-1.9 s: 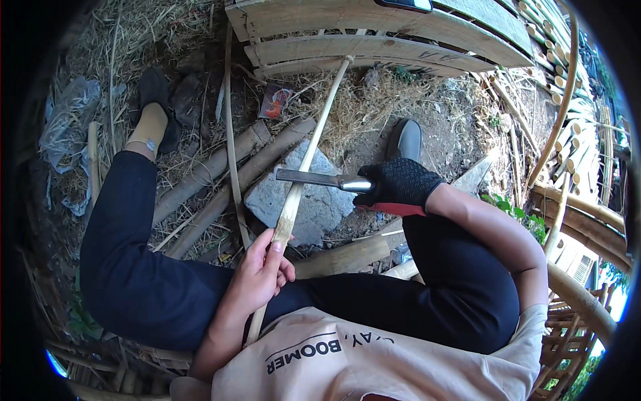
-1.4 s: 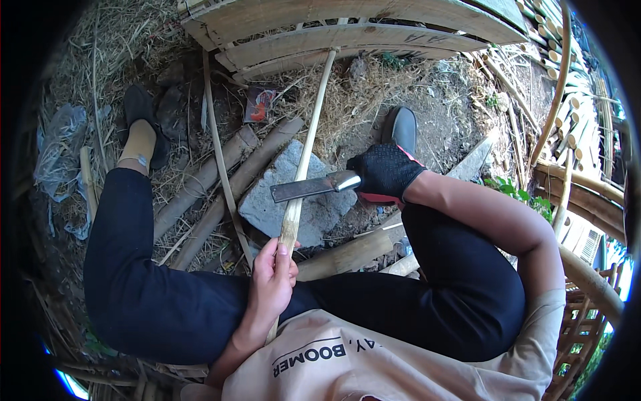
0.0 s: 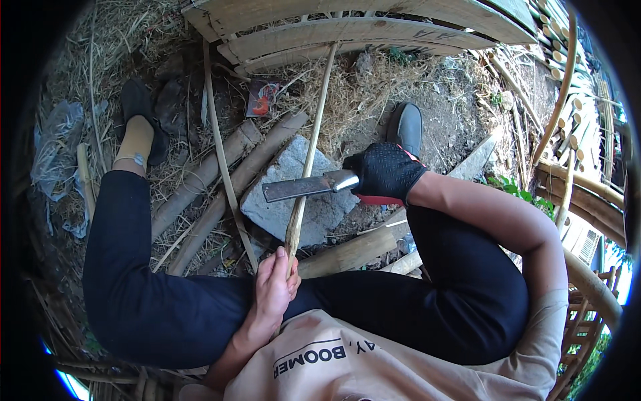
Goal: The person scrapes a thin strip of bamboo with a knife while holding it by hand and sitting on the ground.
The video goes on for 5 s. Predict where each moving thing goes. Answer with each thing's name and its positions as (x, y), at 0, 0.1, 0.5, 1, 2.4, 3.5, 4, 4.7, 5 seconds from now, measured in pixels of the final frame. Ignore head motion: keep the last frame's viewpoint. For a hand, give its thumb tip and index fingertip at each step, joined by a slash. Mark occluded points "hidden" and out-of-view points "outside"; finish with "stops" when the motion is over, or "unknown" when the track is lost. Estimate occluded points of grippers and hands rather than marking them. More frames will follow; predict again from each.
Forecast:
thin bamboo strip: (309, 163) (309, 164) (312, 163) (310, 151) (323, 153) (315, 154) (321, 149) (319, 157) (317, 153)
flat-bladed metal knife: (314, 185) (318, 189) (319, 176) (325, 159) (315, 166) (349, 112) (320, 157) (330, 136) (331, 119)
right hand: (356, 187)/(355, 180) (360, 192)/(358, 184) (361, 175)/(358, 168) (365, 164)/(364, 154) (355, 178)/(354, 165) (371, 136)/(373, 133) (355, 165)/(353, 158) (366, 145)/(365, 139) (367, 133)/(366, 128)

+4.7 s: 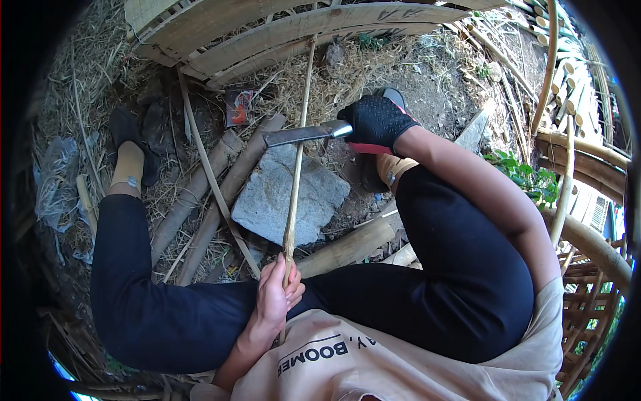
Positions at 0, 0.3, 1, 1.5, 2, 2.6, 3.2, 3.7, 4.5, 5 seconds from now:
thin bamboo strip: (298, 155) (296, 151) (306, 150) (302, 152) (304, 153) (313, 155) (320, 152) stops
flat-bladed metal knife: (311, 132) (308, 116) (325, 77) (325, 71) (337, 62) (326, 85) (345, 63) (336, 83) (349, 55) (337, 79)
left hand: (280, 254)/(290, 279) (277, 252)/(289, 277) (281, 253)/(292, 278) (280, 254)/(290, 280) (281, 258)/(290, 284) (283, 257)/(295, 283) (290, 252)/(300, 276) (288, 256)/(298, 281) (287, 255)/(298, 278) (292, 256)/(302, 268)
right hand: (348, 136)/(347, 130) (346, 124)/(346, 119) (353, 99)/(357, 95) (357, 88)/(359, 84) (369, 83)/(370, 79) (362, 99)/(362, 93) (376, 80)/(378, 77) (365, 101)/(365, 93) (381, 76)/(382, 74) (369, 100)/(371, 90)

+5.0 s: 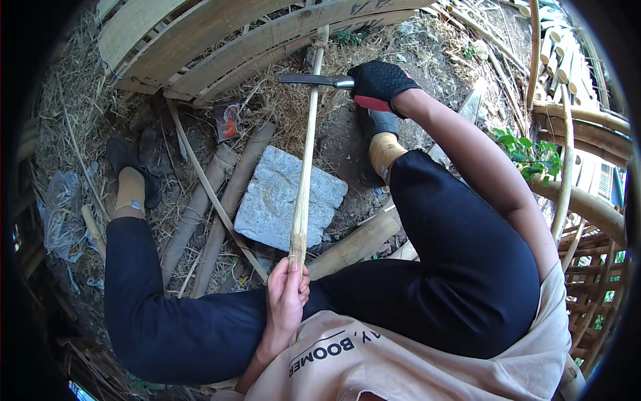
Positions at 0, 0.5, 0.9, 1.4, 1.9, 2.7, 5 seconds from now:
thin bamboo strip: (309, 155) (284, 159) (298, 158) (298, 157) (302, 157) (303, 157) (301, 151)
flat-bladed metal knife: (319, 80) (305, 115) (315, 92) (319, 87) (315, 81) (313, 86) (343, 54)
left hand: (294, 261)/(306, 272) (284, 268)/(292, 267) (294, 274)/(300, 276) (298, 275)/(300, 278) (295, 277)/(303, 282) (298, 279)/(295, 272) (297, 287)/(276, 255)
right hand: (354, 97)/(355, 86) (339, 123)/(338, 108) (346, 103)/(348, 97) (353, 90)/(351, 83) (348, 90)/(349, 84) (355, 84)/(352, 82) (374, 73)/(375, 70)

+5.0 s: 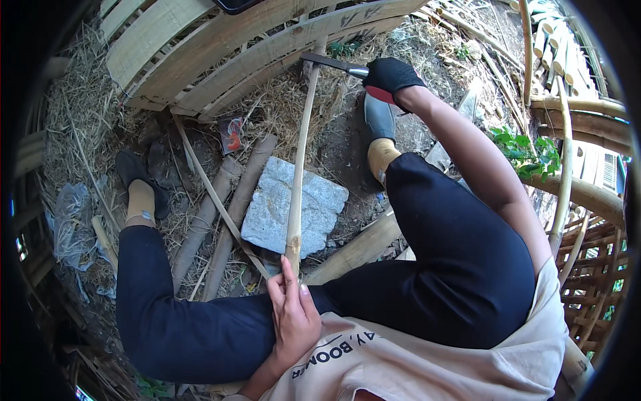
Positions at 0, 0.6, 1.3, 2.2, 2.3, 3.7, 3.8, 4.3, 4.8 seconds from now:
thin bamboo strip: (301, 160) (298, 170) (302, 171) stops
flat-bladed metal knife: (337, 64) (333, 81) (309, 194) (321, 111) (340, 82) (336, 93) (333, 80) (320, 154) (333, 125)
left hand: (302, 289)/(281, 260) (293, 274)/(292, 260) (299, 265)/(305, 258) (297, 267)/(303, 259) (300, 268)/(304, 259) (296, 268)/(307, 267) (295, 266)/(305, 265) stops
right hand: (367, 81)/(368, 78) (357, 109)/(363, 96) (347, 191)/(347, 180) (357, 120)/(357, 114) (365, 100)/(367, 94) (365, 104)/(367, 98) (366, 94)/(369, 88) (351, 157)/(353, 150) (361, 120)/(361, 114)

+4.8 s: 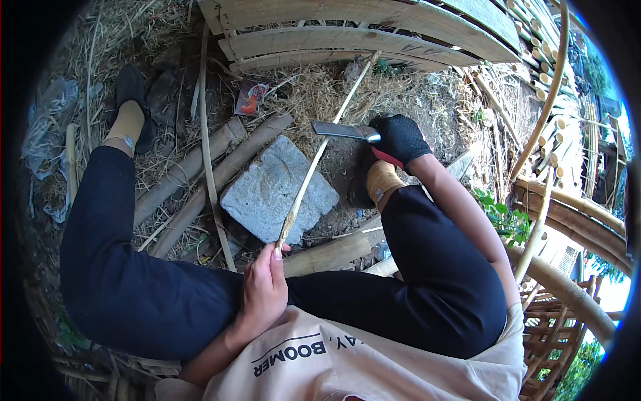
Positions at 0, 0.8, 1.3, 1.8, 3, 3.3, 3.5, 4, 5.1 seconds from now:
thin bamboo strip: (314, 163) (326, 165) (330, 161) (326, 160) (328, 161) (330, 160) (327, 159) (321, 162) (327, 160)
flat-bladed metal knife: (349, 131) (394, 139) (343, 145) (346, 135) (356, 117) (378, 97) (376, 96) (325, 150) (372, 91)
right hand: (377, 139)/(377, 133) (399, 149)/(403, 143) (372, 159)/(373, 154) (375, 142)/(376, 136) (381, 136)/(381, 130) (399, 113)/(399, 109) (405, 110)/(404, 105) (368, 147)/(368, 142) (404, 107)/(403, 103)

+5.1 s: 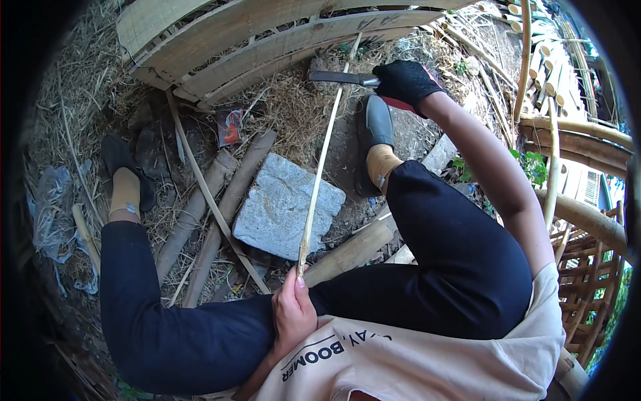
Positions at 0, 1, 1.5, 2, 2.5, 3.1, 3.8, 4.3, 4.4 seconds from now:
thin bamboo strip: (322, 162) (330, 160) (337, 156) (336, 157) (341, 158) stops
flat-bladed metal knife: (347, 78) (370, 81) (372, 81) (373, 84) (378, 82) (382, 83) (383, 84) (387, 98) (383, 102)
left hand: (299, 278)/(304, 264) (302, 276)/(311, 267) (301, 271)/(317, 280) stops
right hand: (383, 84)/(381, 80) (393, 97)/(398, 85) (389, 98)/(397, 91) (391, 103)/(395, 96) (394, 101)/(397, 96) (401, 107)/(402, 101) (399, 107)/(401, 101) (403, 112)/(406, 103) (401, 115)/(403, 107)

